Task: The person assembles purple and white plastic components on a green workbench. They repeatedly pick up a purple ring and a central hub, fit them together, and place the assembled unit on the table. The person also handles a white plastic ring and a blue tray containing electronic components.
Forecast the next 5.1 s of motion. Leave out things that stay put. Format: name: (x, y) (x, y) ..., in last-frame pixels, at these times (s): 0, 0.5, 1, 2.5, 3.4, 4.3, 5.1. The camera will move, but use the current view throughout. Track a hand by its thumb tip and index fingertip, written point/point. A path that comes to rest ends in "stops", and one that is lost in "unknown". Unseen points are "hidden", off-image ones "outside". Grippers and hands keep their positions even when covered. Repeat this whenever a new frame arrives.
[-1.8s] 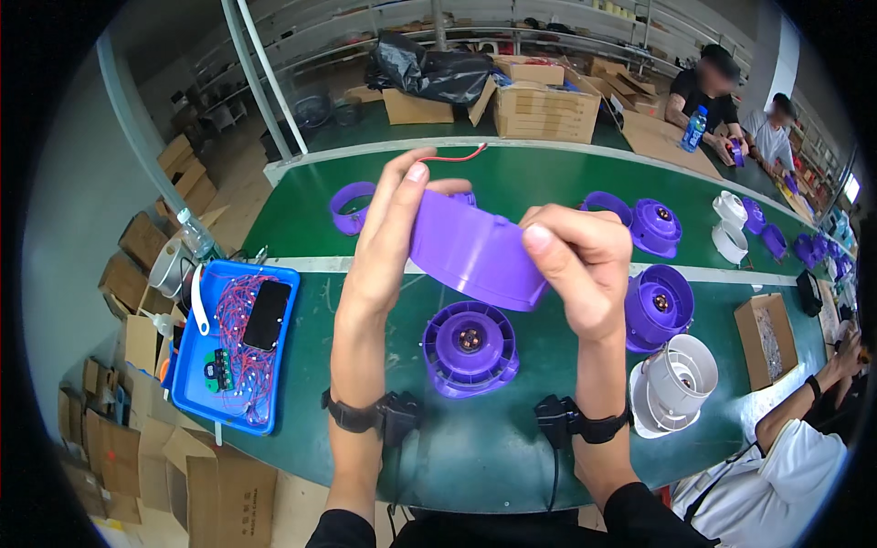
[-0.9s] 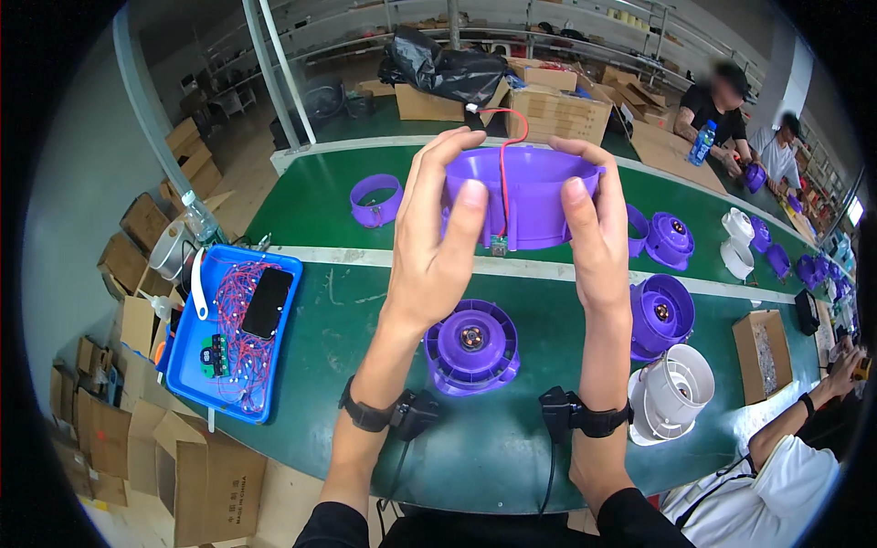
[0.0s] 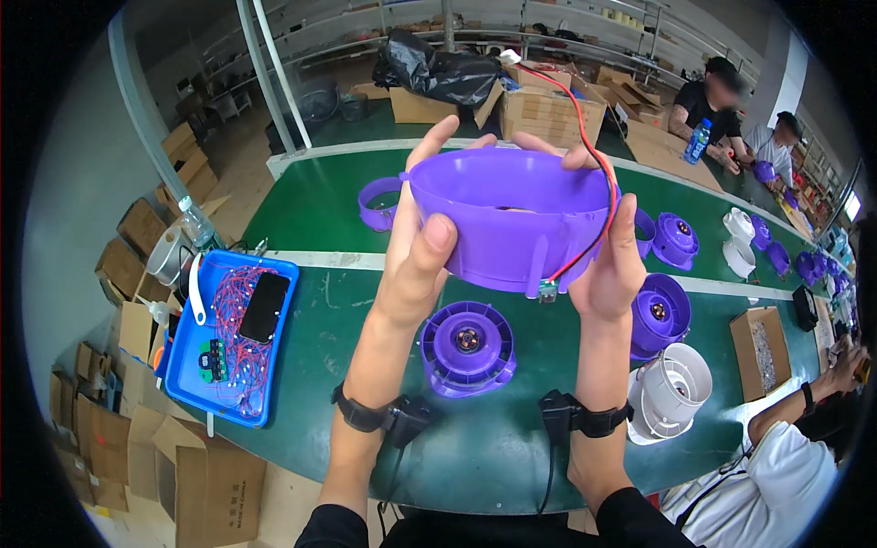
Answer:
purple plastic ring with wire: (510, 219) (491, 185) (490, 197) (338, 202) stops
purple finned motor hub: (467, 348) (467, 348) (467, 348) (467, 348) (371, 223) (354, 203) (380, 202)
purple plastic ring with wire: (660, 306) (660, 306) (660, 306) (660, 306) (660, 306) (660, 306) (610, 314)
purple finned motor hub: (654, 322) (654, 322) (654, 322) (654, 322) (654, 322) (654, 322) (605, 326)
left hand: (444, 217)/(448, 124) (523, 224)/(432, 135) (425, 167)/(423, 136) (362, 233)/(357, 224) (350, 231)/(341, 212) (358, 221)/(343, 212) (573, 355)/(579, 341)
right hand: (633, 183)/(566, 145) (546, 194)/(555, 127) (574, 166)/(535, 169) (508, 222)/(501, 205) (515, 230)/(507, 213) (488, 256)/(478, 230) (498, 299)/(478, 271)

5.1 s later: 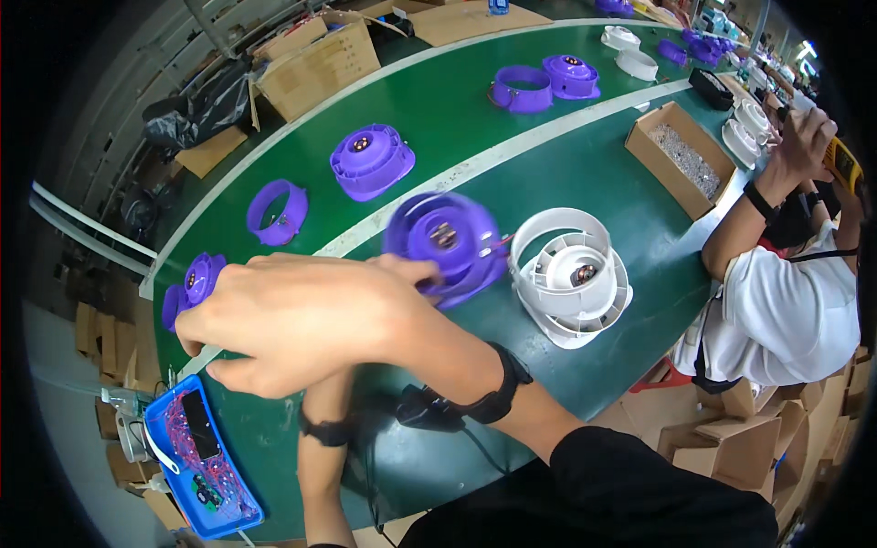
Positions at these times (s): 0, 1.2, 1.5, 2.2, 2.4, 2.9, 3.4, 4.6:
purple plastic ring with wire: (441, 238) (220, 271) (175, 294) (184, 279) (169, 296) (171, 289) (159, 294) (171, 332)
purple finned motor hub: (447, 252) (302, 361) stops
left hand: (434, 302)/(433, 283) (160, 314)/(161, 310) (141, 296)/(138, 283) (183, 296)/(151, 253) (184, 307)/(138, 261) (216, 302)/(128, 266) (130, 360)/(98, 282) (182, 455)/(111, 262)
right hand: (236, 363)/(220, 341) (226, 273)/(195, 195) (230, 305)/(148, 245) (209, 293)/(151, 179) (213, 317)/(136, 211) (167, 302)/(162, 202) (161, 243)/(175, 179) (162, 351)/(180, 134)

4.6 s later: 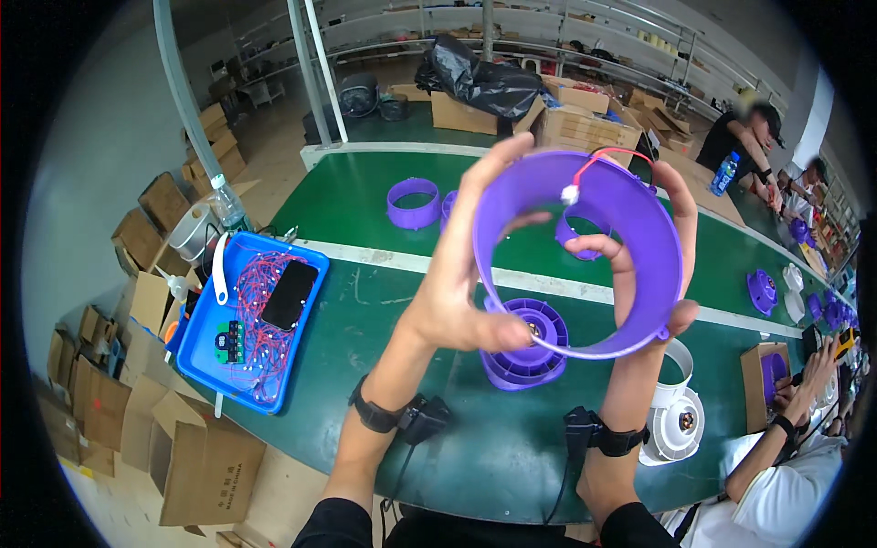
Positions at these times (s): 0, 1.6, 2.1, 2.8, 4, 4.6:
purple plastic ring with wire: (578, 255) (609, 267) (580, 257) (567, 219) (340, 215) (336, 216)
left hand: (537, 343)/(512, 136) (528, 231)/(546, 186) (565, 297)/(542, 215) (547, 231)/(532, 211) (357, 227)/(343, 225) (505, 296)/(503, 295)
right hand: (692, 293)/(652, 161) (697, 221)/(622, 183) (681, 205)/(634, 180) (622, 253)/(661, 149) (534, 230)/(562, 169) (540, 240)/(547, 184)

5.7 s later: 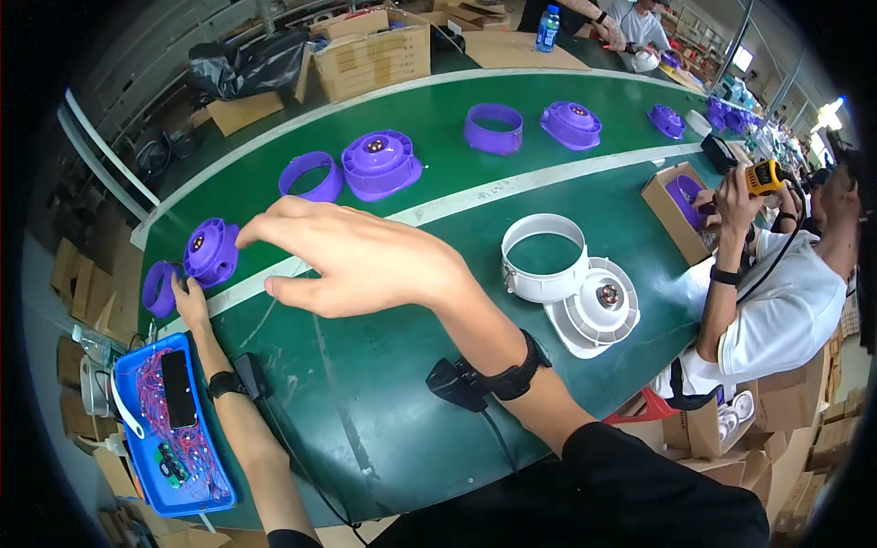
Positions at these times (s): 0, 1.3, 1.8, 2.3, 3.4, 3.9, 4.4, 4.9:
white plastic ring with wire: (544, 256) (552, 265) (645, 277) (575, 253) (390, 216) (388, 249) (378, 243) (334, 199)
left hand: (191, 274)/(173, 272) (231, 297)/(232, 290) (230, 298)/(234, 289) (243, 301)/(244, 292) (212, 334)/(187, 329) (214, 349)/(207, 349) (210, 335)/(206, 333) (274, 255)/(212, 152)
right hand: (286, 282)/(265, 241) (529, 274)/(528, 243) (629, 286)/(635, 283) (573, 290)/(585, 258) (428, 298)/(420, 227) (456, 340)/(427, 297) (438, 327)/(411, 275) (374, 150)/(400, 192)

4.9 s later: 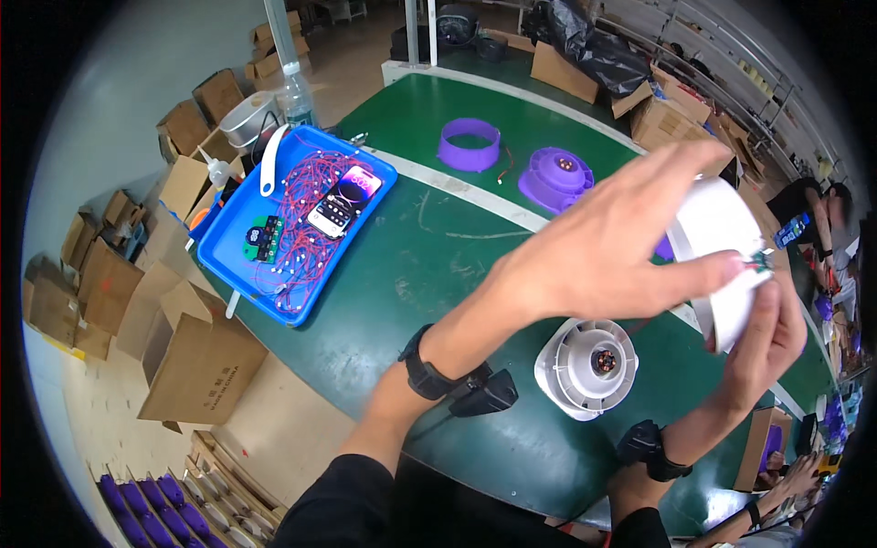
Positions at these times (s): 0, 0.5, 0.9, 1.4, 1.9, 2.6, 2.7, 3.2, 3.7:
white plastic ring with wire: (721, 260) (703, 299) (715, 309) (721, 298) (640, 250) (633, 268) (639, 265) (644, 256) (651, 226)
left hand: (723, 269)/(708, 158) (734, 313)/(700, 208) (730, 298)/(711, 228) (695, 343)/(727, 192) (705, 243)/(680, 137) (671, 311)/(723, 205) (674, 309)/(724, 186) (678, 294)/(708, 152) (657, 248)/(698, 143)
right hand: (768, 272)/(743, 294) (785, 359)/(738, 355) (784, 354)/(744, 358) (808, 283)/(780, 230) (714, 267)/(733, 205) (727, 243)/(723, 236) (739, 244)/(731, 244) (753, 243)/(742, 249) (753, 239)/(741, 243)

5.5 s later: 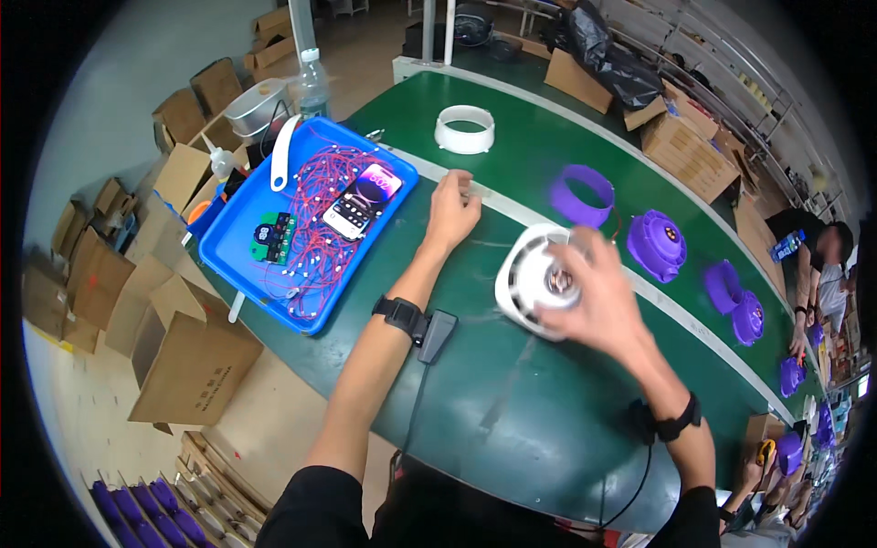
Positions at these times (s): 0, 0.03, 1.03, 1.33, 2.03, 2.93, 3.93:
white finned motor hub: (544, 281) (538, 262) (492, 153) (520, 160) (520, 160) (520, 160) hidden
left hand: (473, 194)/(465, 174) (470, 195)/(463, 176) (474, 209)/(471, 200) (380, 228)/(367, 199) (353, 245)/(344, 212) (362, 264)/(320, 224) outside
right hand: (547, 311)/(554, 250) (544, 289)/(550, 227) (503, 175)/(505, 140) (523, 326)/(517, 295) (535, 319)/(527, 303) (552, 322)/(543, 307) (370, 360)/(377, 353)

